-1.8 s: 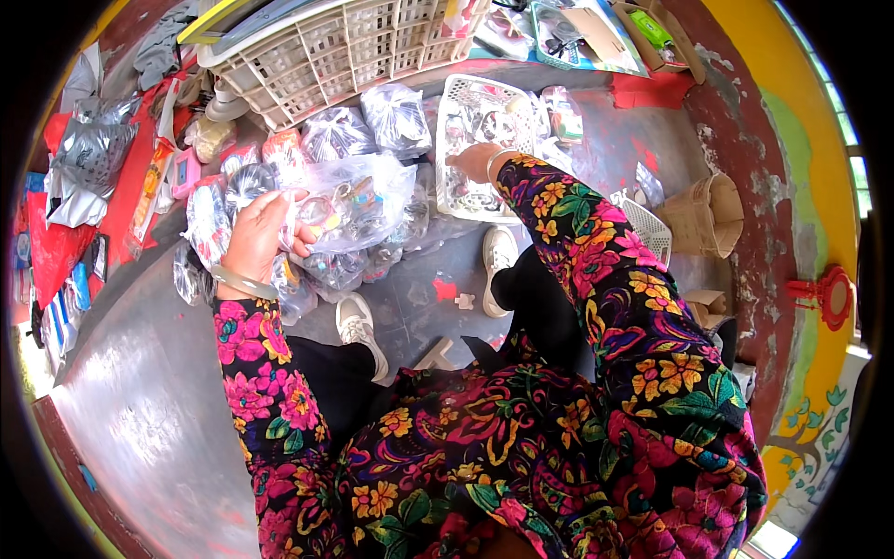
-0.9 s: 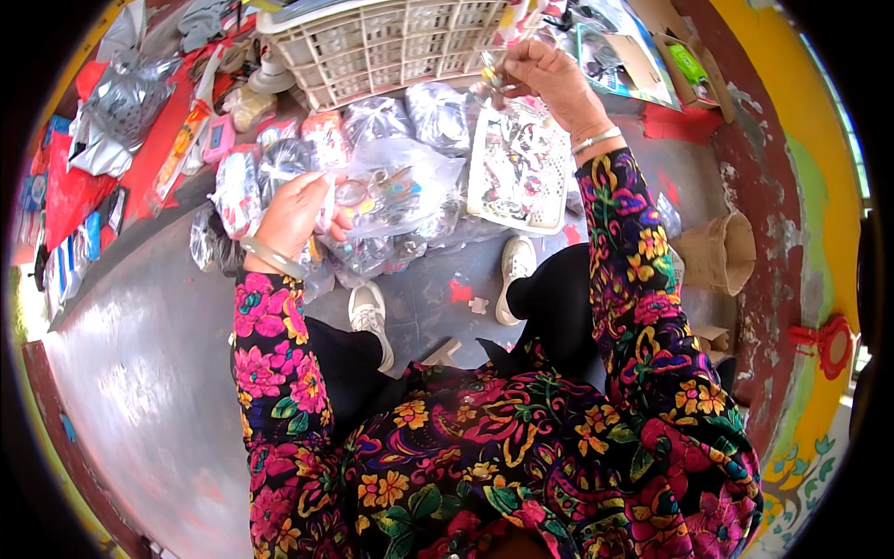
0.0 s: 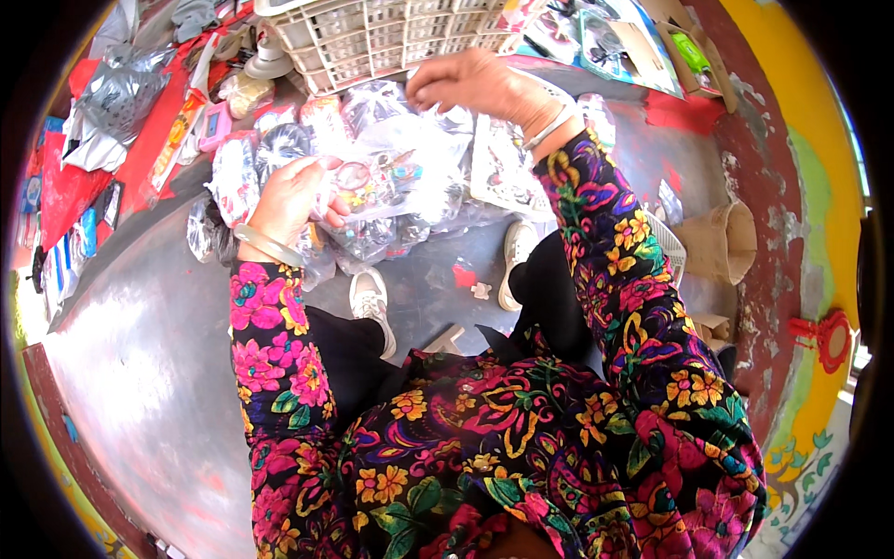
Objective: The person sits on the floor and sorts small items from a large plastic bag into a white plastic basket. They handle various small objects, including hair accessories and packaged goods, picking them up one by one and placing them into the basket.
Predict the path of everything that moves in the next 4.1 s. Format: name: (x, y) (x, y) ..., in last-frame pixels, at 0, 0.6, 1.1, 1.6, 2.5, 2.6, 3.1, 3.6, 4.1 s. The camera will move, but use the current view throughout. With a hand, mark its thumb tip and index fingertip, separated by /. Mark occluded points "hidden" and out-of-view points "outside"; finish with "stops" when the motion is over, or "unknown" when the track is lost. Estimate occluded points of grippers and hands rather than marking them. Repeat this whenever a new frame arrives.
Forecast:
clear plastic bag of hair accessories: (395, 173) (404, 171) (411, 171) (381, 179) (396, 150) (405, 143) (408, 188) (414, 171) (413, 169)
olive-gold hair tie: hidden hidden (525, 131) (397, 161) hidden hidden hidden hidden hidden
left hand: (321, 158)/(341, 164) (335, 152)/(354, 159) (338, 150)/(358, 156) (326, 156)/(346, 159) (332, 151)/(350, 156) (338, 148)/(356, 154) (342, 145)/(360, 153) (344, 150)/(362, 165) (334, 143)/(353, 155)
right hand: (424, 92)/(413, 94) (510, 183)/(500, 176) (524, 146)/(522, 139) (422, 140)/(417, 152) (382, 195)/(363, 184) (382, 196)/(366, 184) (398, 178)/(380, 166) (522, 144)/(523, 145) (498, 157)/(512, 153)

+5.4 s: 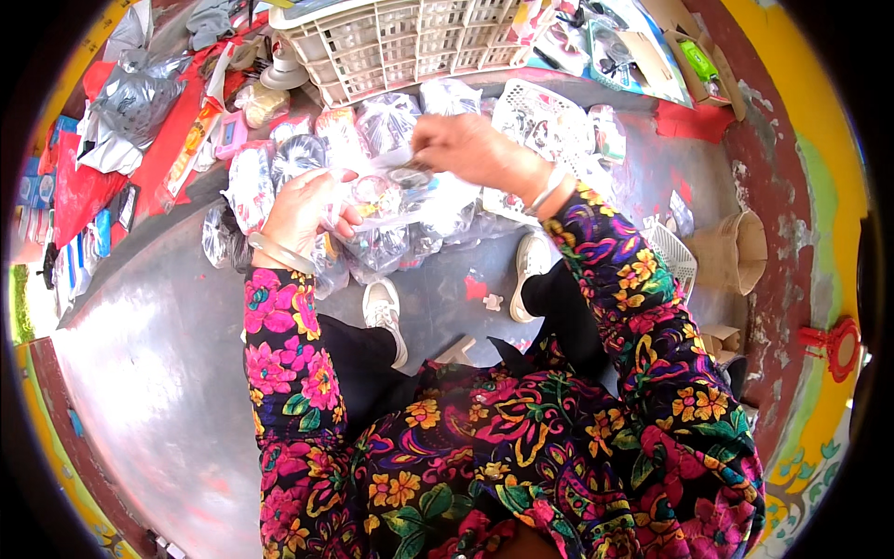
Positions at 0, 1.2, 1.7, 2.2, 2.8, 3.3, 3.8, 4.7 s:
clear plastic bag of hair accessories: (402, 198) (417, 186) (419, 187) (416, 190) (387, 193) (385, 190) (410, 184) (420, 189)
hair tie with gold ornament: hidden hidden hidden (574, 144) (399, 188) (377, 199) hidden hidden
right hand: (420, 155)/(420, 150) (560, 121)/(562, 126) (561, 142)/(556, 125) (571, 135)/(573, 139) (416, 188)/(421, 191) (386, 194)/(385, 202) (540, 88)/(537, 101) (560, 155)/(560, 153)

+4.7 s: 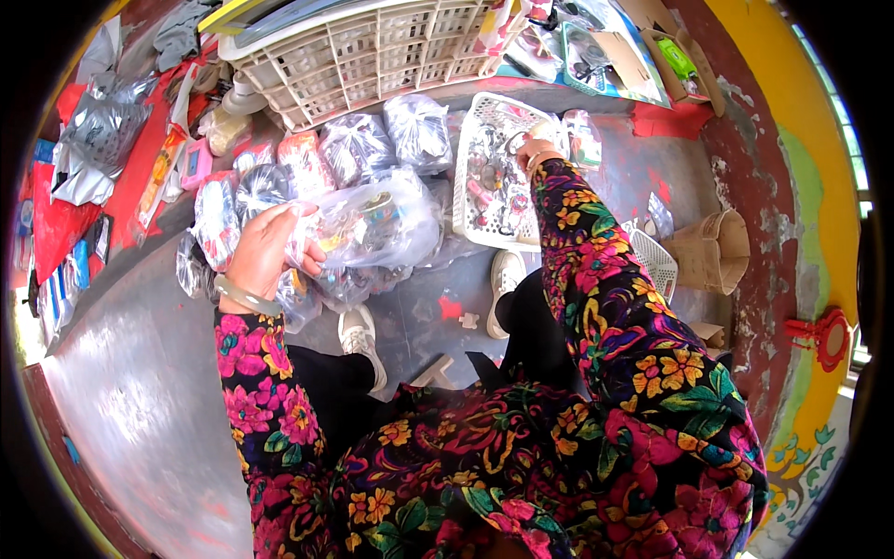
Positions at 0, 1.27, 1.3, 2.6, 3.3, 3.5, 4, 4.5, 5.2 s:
clear plastic bag of hair accessories: (374, 224) (340, 237) (343, 235) (368, 226) (358, 229) (343, 236) (348, 225) (364, 229) (362, 233)
thin brown hair tie: (514, 143) (337, 213) (339, 210) hidden hidden hidden hidden hidden hidden
left hand: (292, 207)/(313, 210) (298, 208)/(318, 210) (302, 206)/(322, 209) (292, 205)/(310, 220) (303, 205)/(326, 214) (295, 209)/(318, 219) (284, 209)/(307, 219) (295, 216)/(313, 231) (293, 210)/(312, 223)
right hand: (522, 164)/(521, 163) (380, 217)/(376, 214) (383, 221)/(379, 217) (510, 195)/(509, 194) (390, 192)/(388, 192) (376, 212)/(372, 211) (402, 207)/(421, 197) (415, 196)/(418, 196) (453, 130)/(449, 125)

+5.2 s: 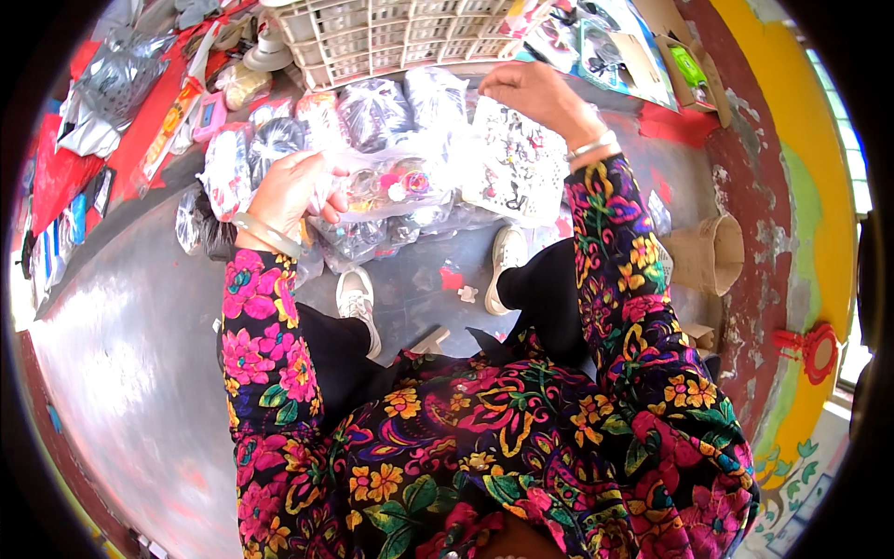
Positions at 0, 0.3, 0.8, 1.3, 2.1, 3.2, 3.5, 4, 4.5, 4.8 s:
clear plastic bag of hair accessories: (391, 182) (408, 175) (404, 175) (407, 175) (373, 187) (408, 177) (411, 174) (393, 178) (384, 180) (382, 180)
dark hair tie with red ornament: hidden hidden hidden hidden hidden hidden (508, 174) (472, 120) (396, 172) hidden
left hand: (325, 149)/(341, 166) (332, 141)/(352, 155) (324, 146)/(346, 156) (338, 143)/(358, 157) (331, 146)/(351, 159) (325, 143)/(345, 155) (339, 143)/(356, 154) stops
right hand: (492, 97)/(487, 93) (512, 162)/(518, 159) (485, 168)/(504, 176) (534, 136)/(535, 141) (395, 163)/(402, 161) (487, 193)/(491, 192) (498, 175)/(504, 173) (480, 134)/(466, 114) (424, 162)/(428, 160) (420, 166)/(419, 165)

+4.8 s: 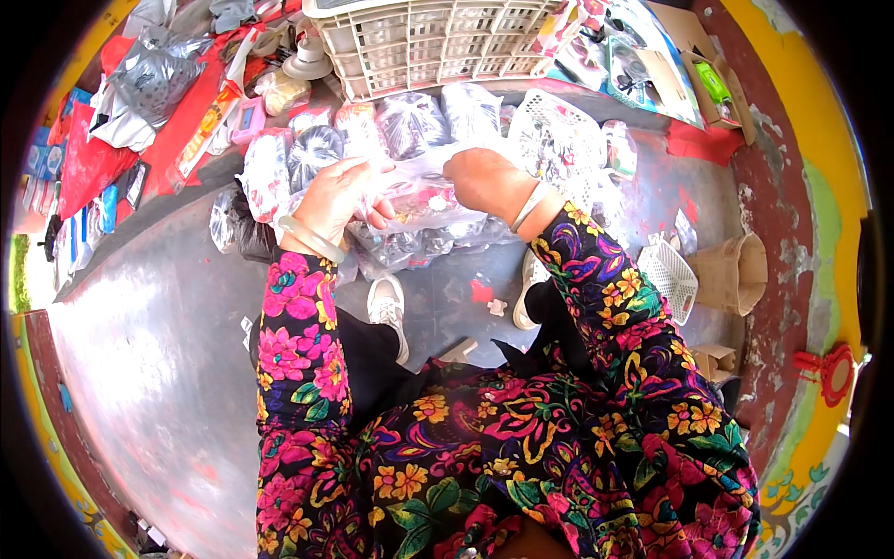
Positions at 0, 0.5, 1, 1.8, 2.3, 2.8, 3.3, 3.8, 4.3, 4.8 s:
clear plastic bag of hair accessories: (419, 193) (433, 191) (442, 188) (438, 190) (436, 191) (441, 193) (440, 191) (430, 205) stops
black hair tie with rhinestone bow: hidden hidden hidden hidden hidden (557, 162) (514, 117) (430, 192) (411, 185) (435, 129)
left hand: (370, 160)/(393, 167) (365, 166)/(385, 175) (368, 161)/(386, 171) (376, 161)/(393, 169) (373, 162)/(392, 169) (381, 158)/(399, 167) (375, 166)/(391, 175) (389, 157)/(401, 165) (373, 155)/(383, 158) (353, 136)/(381, 148)
right hand: (455, 181)/(454, 179) (565, 110)/(558, 110) (556, 210)/(559, 196) (545, 206)/(554, 207) (545, 204)/(549, 203) (571, 160)/(570, 160) (537, 121)/(528, 127) (443, 183)/(440, 194) (446, 178)/(413, 137) (447, 140)/(444, 154)

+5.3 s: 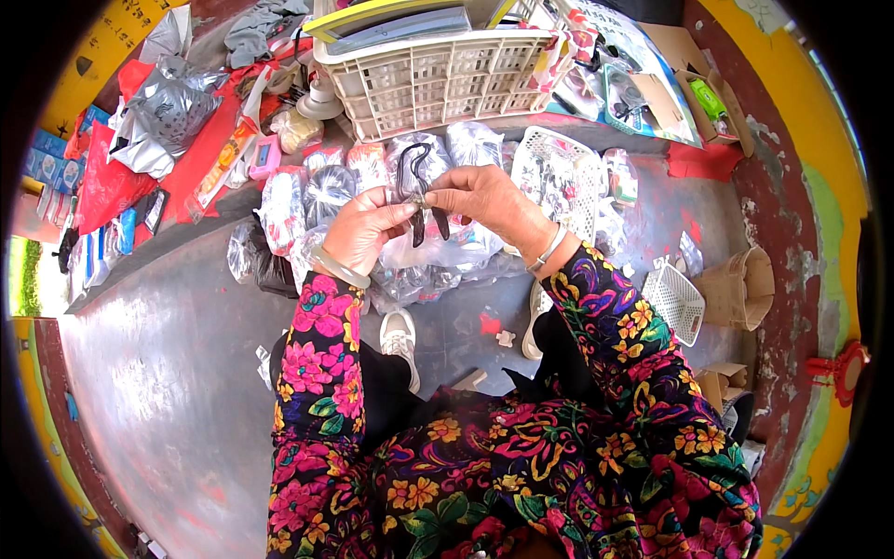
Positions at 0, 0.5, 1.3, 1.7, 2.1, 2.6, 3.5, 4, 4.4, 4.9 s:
clear plastic bag of hair accessories: (436, 243) (442, 241) (450, 240) (452, 240) (448, 237) (452, 247) (452, 243) (455, 240) (454, 226) (457, 222)
black hair tie with rhinestone bow: (418, 196) (428, 195) (431, 216) (430, 217) (425, 215) (434, 223) (426, 208) (436, 213) (444, 172) (488, 139)
left hand: (406, 204)/(409, 198) (407, 198)/(410, 196) (407, 198)/(414, 200) (406, 197)/(413, 202) (397, 190)/(408, 190) (419, 202)/(426, 211) (402, 187)/(411, 191) (409, 192)/(417, 193) (422, 205)/(426, 199) (413, 209)/(418, 203)
right hand: (434, 199)/(438, 208) (448, 185)/(442, 192) (454, 171)/(444, 169) (454, 179)/(448, 173) (465, 189)/(457, 184) (456, 207)/(450, 206) (456, 206)/(448, 177) (459, 183)/(453, 180) (486, 147)/(478, 151) (542, 115)/(532, 116)

